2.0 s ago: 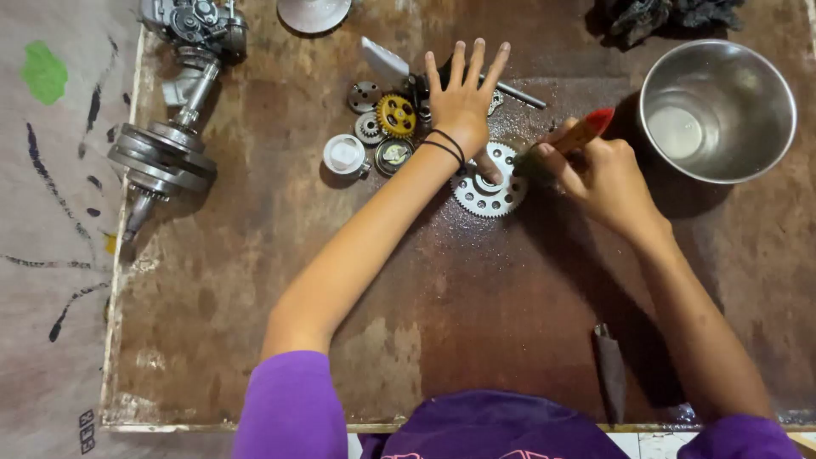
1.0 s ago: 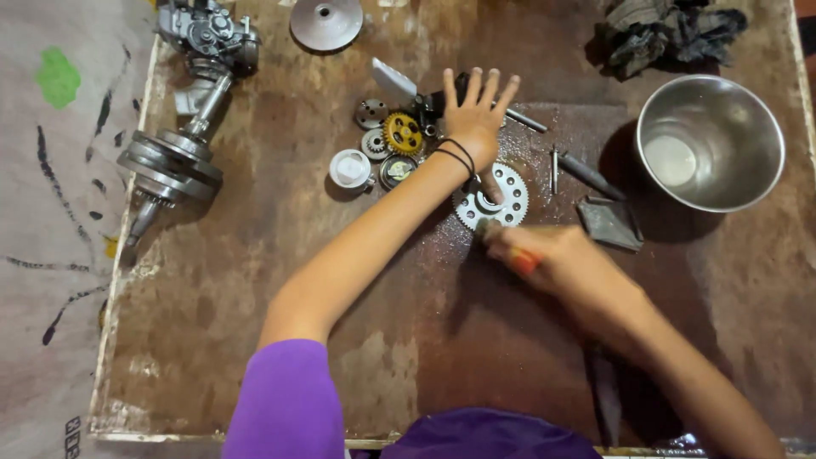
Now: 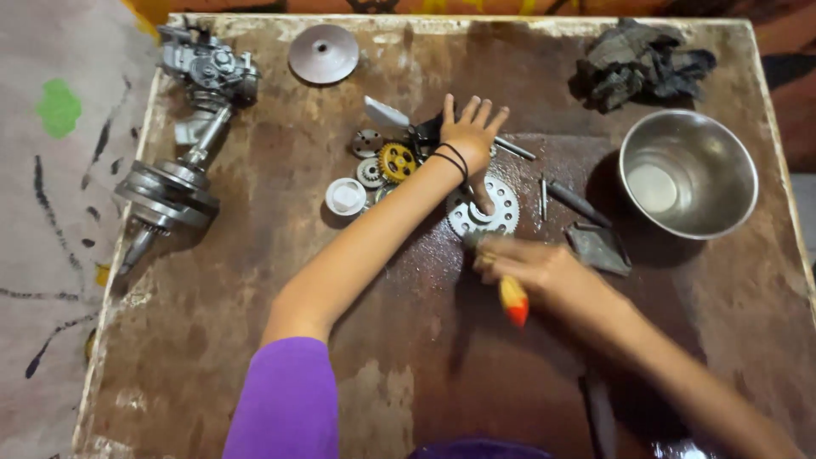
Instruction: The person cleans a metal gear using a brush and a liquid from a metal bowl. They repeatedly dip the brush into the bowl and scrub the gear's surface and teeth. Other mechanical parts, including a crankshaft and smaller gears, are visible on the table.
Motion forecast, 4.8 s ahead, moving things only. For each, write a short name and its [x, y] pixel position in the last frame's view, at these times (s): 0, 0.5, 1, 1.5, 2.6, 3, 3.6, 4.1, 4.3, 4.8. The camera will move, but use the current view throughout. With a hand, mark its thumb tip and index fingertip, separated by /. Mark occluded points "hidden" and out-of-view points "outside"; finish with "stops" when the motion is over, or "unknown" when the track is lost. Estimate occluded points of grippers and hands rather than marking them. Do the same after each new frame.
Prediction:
paintbrush with red-tipped yellow handle: [502, 277] [510, 248] [523, 229] [540, 216] [531, 150] [530, 165] [546, 207] [545, 183] [518, 161] [528, 167]
left hand: [482, 216]/[506, 105] [478, 190]/[506, 105] [477, 205]/[504, 107] [482, 213]/[502, 104] [481, 182]/[500, 90] [483, 181]/[492, 98] [478, 203]/[489, 108] [482, 212]/[492, 108] [480, 161]/[491, 103] [485, 199]/[490, 105]
right hand: [511, 282]/[487, 267] [515, 249]/[507, 246] [513, 237]/[512, 225] [529, 224]/[520, 208] [511, 165]/[518, 159] [514, 184]/[519, 175] [524, 216]/[525, 204] [526, 199]/[525, 179] [496, 180]/[494, 163] [514, 193]/[514, 173]

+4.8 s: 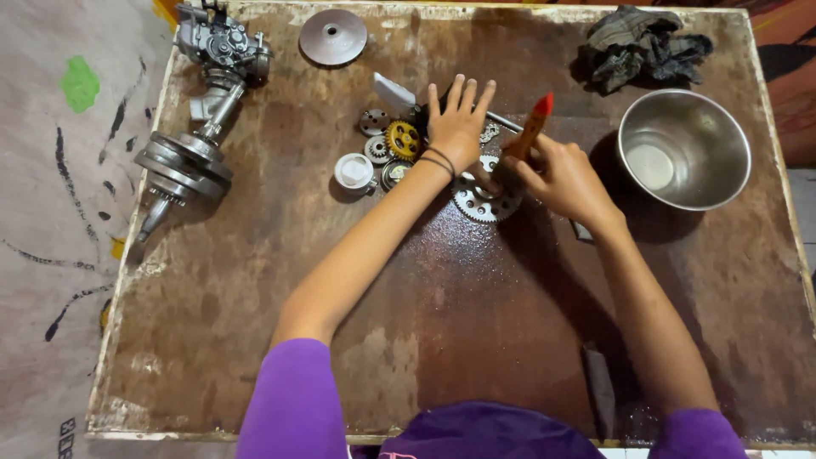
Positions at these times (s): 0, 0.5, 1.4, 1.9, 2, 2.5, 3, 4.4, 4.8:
paintbrush with red-tipped yellow handle: [527, 138] [488, 140] [474, 156] [521, 145] [539, 140] [560, 134] [560, 166] [553, 206] [551, 197]
left hand: [483, 174]/[490, 80] [486, 264]/[467, 205] [489, 273]/[472, 215] [492, 272]/[474, 214] [492, 275]/[476, 215] [482, 197]/[475, 159] [484, 201]/[481, 168] [485, 197]/[491, 84] [471, 200]/[492, 92]
right hand: [512, 163]/[512, 145] [479, 152]/[479, 135] [464, 166]/[453, 154] [507, 156]/[506, 142] [521, 145]/[522, 133] [539, 145]/[540, 118] [538, 178]/[542, 149] [524, 210]/[527, 202] [523, 204]/[520, 196]

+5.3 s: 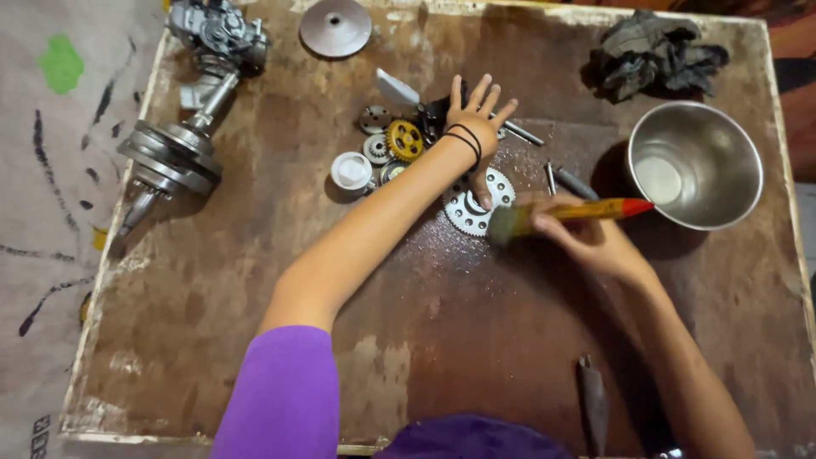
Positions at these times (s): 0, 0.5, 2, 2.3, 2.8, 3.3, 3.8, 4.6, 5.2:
paintbrush with red-tipped yellow handle: [565, 214] [560, 209] [563, 210] [561, 212] [570, 209] [566, 192] [567, 188] [581, 190] [568, 210]
right hand: [536, 223]/[533, 223] [535, 224]/[536, 231] [533, 219]/[535, 224] [529, 223]/[531, 226] [543, 217]/[539, 218] [543, 205]/[545, 208] [540, 196]/[541, 202] [555, 195]/[557, 202] [545, 222]/[548, 228]

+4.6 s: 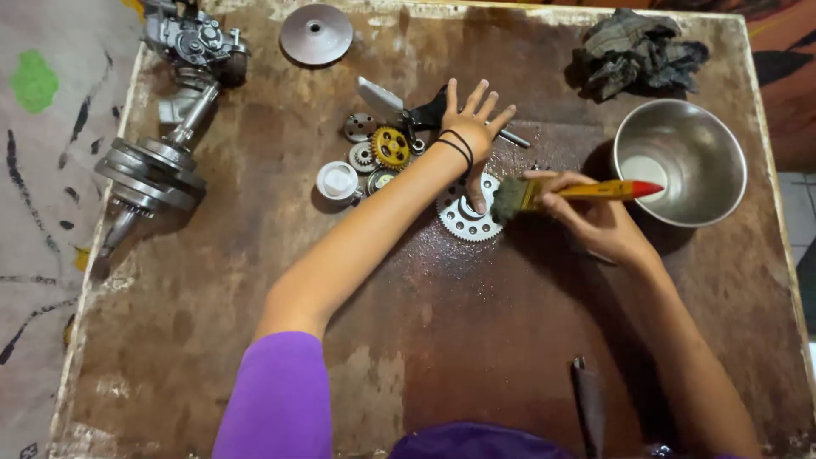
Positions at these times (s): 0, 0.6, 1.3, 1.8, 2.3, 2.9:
paintbrush with red-tipped yellow handle: [571, 193] [559, 213] [556, 192] [557, 186] [556, 204] [558, 178]
right hand: [545, 198]/[547, 205] [536, 225]/[539, 230] [532, 205]/[529, 207] [531, 199]/[535, 205] [536, 222]/[540, 225] [533, 188]/[534, 196]

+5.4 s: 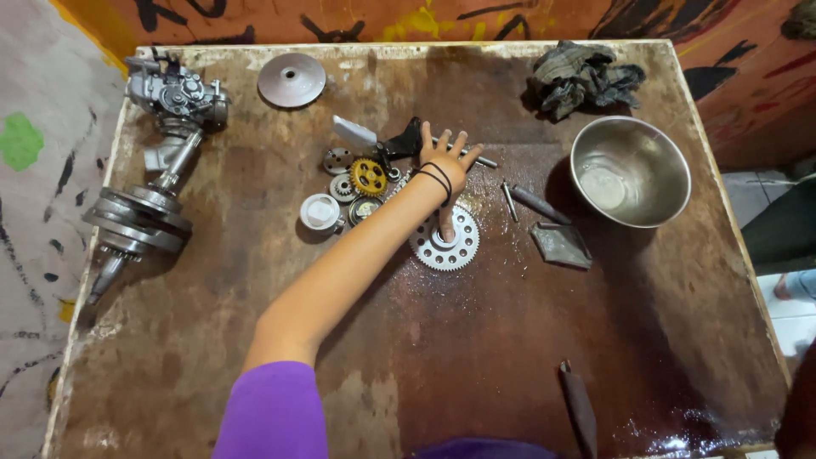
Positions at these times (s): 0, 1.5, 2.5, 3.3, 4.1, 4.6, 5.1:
paintbrush with red-tipped yellow handle: hidden [518, 211] [498, 193] [486, 202] [434, 212] [421, 214] [419, 227]
left hand: [440, 229]/[483, 142] [447, 213]/[482, 144] [439, 225]/[468, 142] [442, 233]/[411, 149] [465, 332]/[435, 265] [466, 331]/[436, 264] [467, 330]/[437, 259]
right hand: [764, 127]/[758, 121] [493, 229]/[492, 230] [477, 207]/[475, 209] [480, 220]/[482, 202] [428, 220]/[421, 207] [424, 224]/[415, 213] [427, 228]/[414, 220]

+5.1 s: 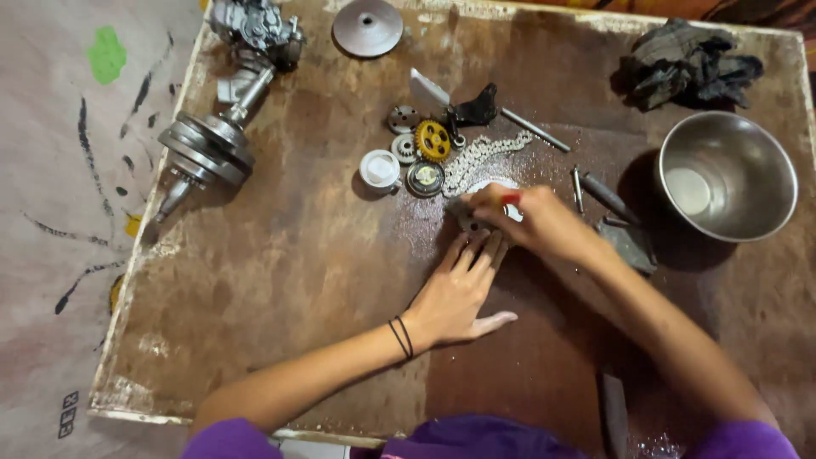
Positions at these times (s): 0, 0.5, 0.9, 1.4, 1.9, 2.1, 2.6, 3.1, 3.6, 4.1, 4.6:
paintbrush with red-tipped yellow handle: [486, 203] [471, 230] [507, 164] [529, 167] [554, 171] [563, 192] [572, 192] [560, 221] [557, 227] [538, 206] [523, 207]
left hand: [515, 317]/[498, 239] [517, 318]/[496, 245] [516, 321]/[495, 246] [519, 323]/[495, 245] [517, 322]/[494, 244] [518, 322]/[496, 245] [503, 219]/[497, 180] [492, 230]/[499, 207] [490, 234]/[503, 210] [494, 232]/[512, 171] [505, 249]/[507, 165]
right hand: [494, 206]/[483, 194] [483, 229]/[471, 215] [494, 191]/[490, 180] [517, 186]/[516, 170] [535, 184]/[540, 174] [545, 205]/[548, 191] [545, 206]/[555, 190] [537, 239]/[529, 217] [540, 236]/[532, 222] [520, 219]/[516, 201] [512, 218]/[510, 202]

